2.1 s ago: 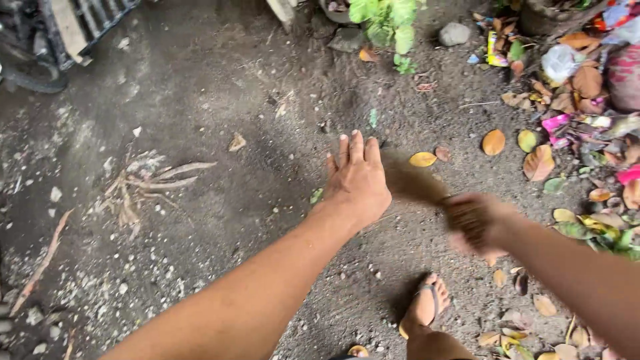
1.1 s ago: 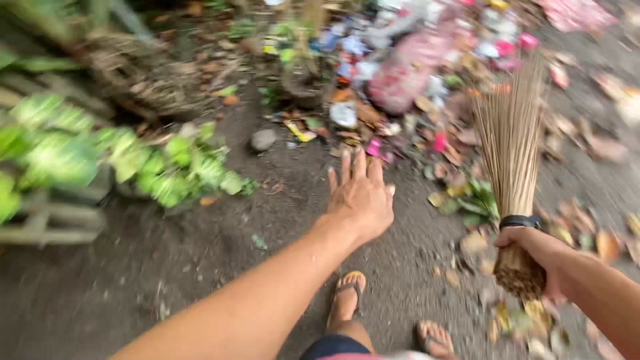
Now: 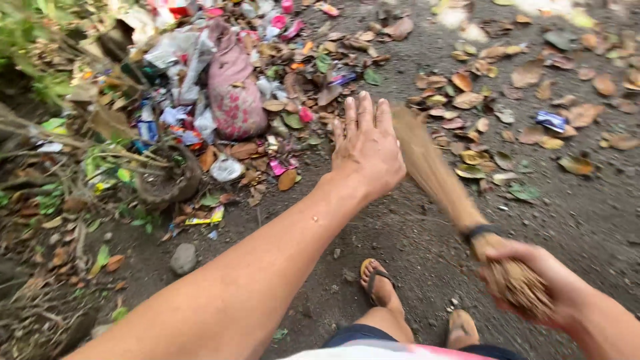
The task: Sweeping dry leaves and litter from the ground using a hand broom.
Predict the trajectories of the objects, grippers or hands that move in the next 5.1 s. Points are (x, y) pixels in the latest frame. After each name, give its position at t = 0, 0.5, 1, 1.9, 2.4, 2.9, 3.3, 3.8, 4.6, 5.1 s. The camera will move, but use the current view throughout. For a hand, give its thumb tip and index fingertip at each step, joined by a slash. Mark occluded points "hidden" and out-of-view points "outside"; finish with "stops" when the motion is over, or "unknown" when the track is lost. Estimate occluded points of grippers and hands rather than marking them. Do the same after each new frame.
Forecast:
stick hand broom: (460, 210) (483, 186) outside outside (559, 19) outside outside outside outside outside
dry leaves and litter: (480, 125) (491, 101) (578, 59) (611, 29) outside outside outside outside outside outside
blue snack wrapper: (551, 121) (551, 121) (551, 121) (551, 121) (551, 121) (551, 121) outside hidden hidden (396, 18)
left hand: (391, 144)/(379, 97) (445, 120)/(423, 82) (559, 49)/(535, 14) outside outside outside outside outside outside outside
right hand: (491, 250)/(483, 263) (480, 191)/(483, 201) (603, 190)/(599, 197) outside (589, 45)/(586, 59) outside outside outside outside outside

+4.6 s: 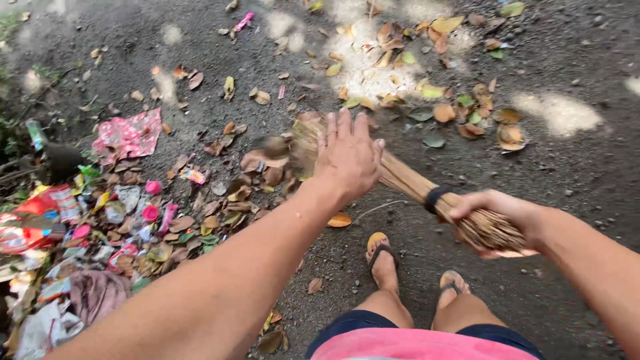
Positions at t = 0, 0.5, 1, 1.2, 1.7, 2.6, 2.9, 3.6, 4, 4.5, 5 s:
stick hand broom: (408, 182) (553, 166) (569, 10) outside (473, 58) outside outside outside outside outside outside
dry leaves and litter: (235, 190) (255, 173) (332, 79) (306, 111) (321, 88) (296, 42) (286, 40) (339, 6) outside outside (267, 36)
left hand: (379, 142)/(359, 112) (419, 93)/(396, 63) (464, 30)/outside (460, 29)/outside (436, 18)/outside outside outside outside outside outside outside
right hand: (456, 216)/(454, 224) (533, 164)/(538, 174) (609, 37)/(607, 52) outside (487, 69)/(498, 79) outside/(618, 11) outside/(483, 2) outside outside outside outside

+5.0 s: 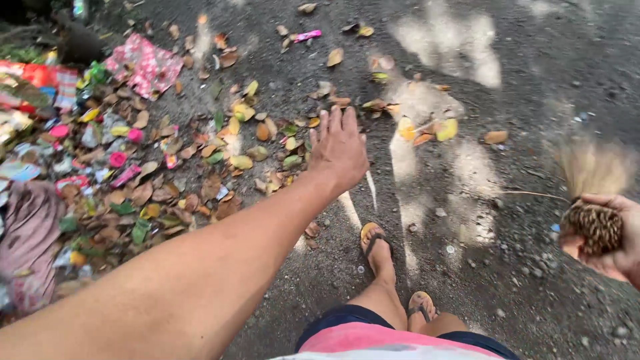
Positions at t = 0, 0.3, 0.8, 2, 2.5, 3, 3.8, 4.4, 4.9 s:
stick hand broom: (595, 198) (372, 145) (617, 119) outside outside outside outside outside outside
dry leaves and litter: (215, 175) (196, 169) (211, 146) outside outside outside outside outside outside
pink candy wrapper: (306, 36) (306, 36) (306, 36) outside outside outside outside (244, 76) (244, 76)
left hand: (362, 138)/(347, 109) (332, 128)/(315, 101) (358, 42)/(337, 21) outside outside outside outside outside outside
right hand: (580, 196)/(565, 210) (394, 158)/(396, 174) (608, 111)/(610, 118) outside unknown

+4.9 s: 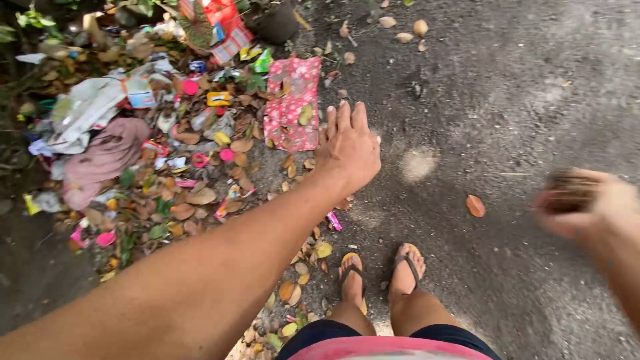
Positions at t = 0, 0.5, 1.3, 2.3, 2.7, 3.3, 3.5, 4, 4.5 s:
stick hand broom: (568, 192) (476, 180) (504, 110) (396, 80) (366, 71) (429, 10) (323, 15) outside (249, 18)
dry leaves and litter: (220, 190) (213, 181) (187, 148) (168, 176) (162, 186) (169, 201) (168, 164) (177, 122) (210, 96)
pink floral wrapping sheet: (292, 104) (292, 104) (292, 104) (292, 104) (292, 104) (292, 104) (292, 104) (233, 34) (214, 3)
left hand: (377, 141)/(359, 104) (382, 111)/(363, 75) (291, 74)/(277, 46) (284, 75)/(271, 47) (239, 98)/(220, 80) (219, 60)/(187, 52) (226, 47)/(194, 49) (197, 25)/(164, 35) (256, 57)/(229, 82)
right hand: (569, 184)/(564, 189) (475, 225)/(468, 245) (488, 107)/(480, 118) unknown

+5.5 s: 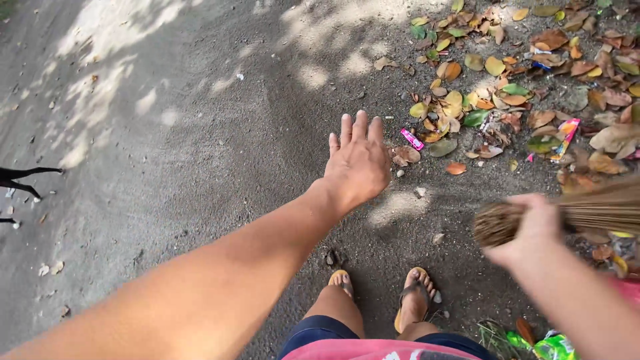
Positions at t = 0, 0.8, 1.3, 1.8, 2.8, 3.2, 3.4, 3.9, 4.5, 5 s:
stick hand broom: (565, 213) (494, 203) (508, 136) (365, 83) (430, 34) outside outside outside outside outside
dry leaves and litter: (510, 100) (534, 89) (500, 43) outside outside outside outside outside outside outside
blue snack wrapper: (541, 66) (541, 66) (541, 66) (541, 66) (541, 66) (543, 17) (559, 2) (559, 2) (559, 2) hidden
pink candy wrapper: (412, 139) (412, 139) (473, 127) hidden hidden hidden hidden hidden hidden hidden
left hand: (383, 155)/(373, 118) (389, 139)/(380, 100) (376, 61)/(358, 32) (360, 18)/outside outside outside outside outside outside outside
right hand: (522, 200)/(515, 204) (465, 200)/(460, 205) (533, 128)/(524, 135) (374, 65)/(369, 73) (458, 27)/(448, 32) outside outside outside outside outside

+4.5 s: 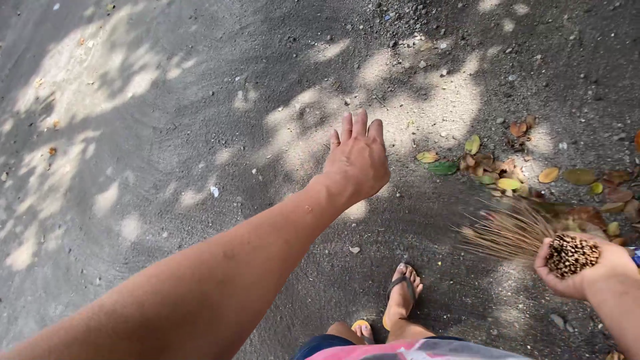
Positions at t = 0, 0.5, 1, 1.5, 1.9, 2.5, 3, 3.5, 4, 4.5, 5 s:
stick hand broom: (535, 240) (438, 162) (585, 182) (512, 167) (542, 82) outside outside outside outside outside outside
dry leaves and litter: (545, 180) (575, 158) (628, 154) (616, 146) outside outside outside outside outside outside outside
blue snack wrapper: (635, 256) hidden hidden hidden hidden outside outside stops
left hand: (372, 159)/(370, 122) (428, 113)/(416, 84) (423, 72)/(427, 42) (421, 25)/outside outside outside outside outside outside outside outside
right hand: (561, 241)/(551, 238) (448, 147)/(438, 155) (534, 176)/(531, 177) (546, 183)/(540, 183) (502, 84)/(498, 91) (588, 65)/(586, 74) outside outside outside outside outside

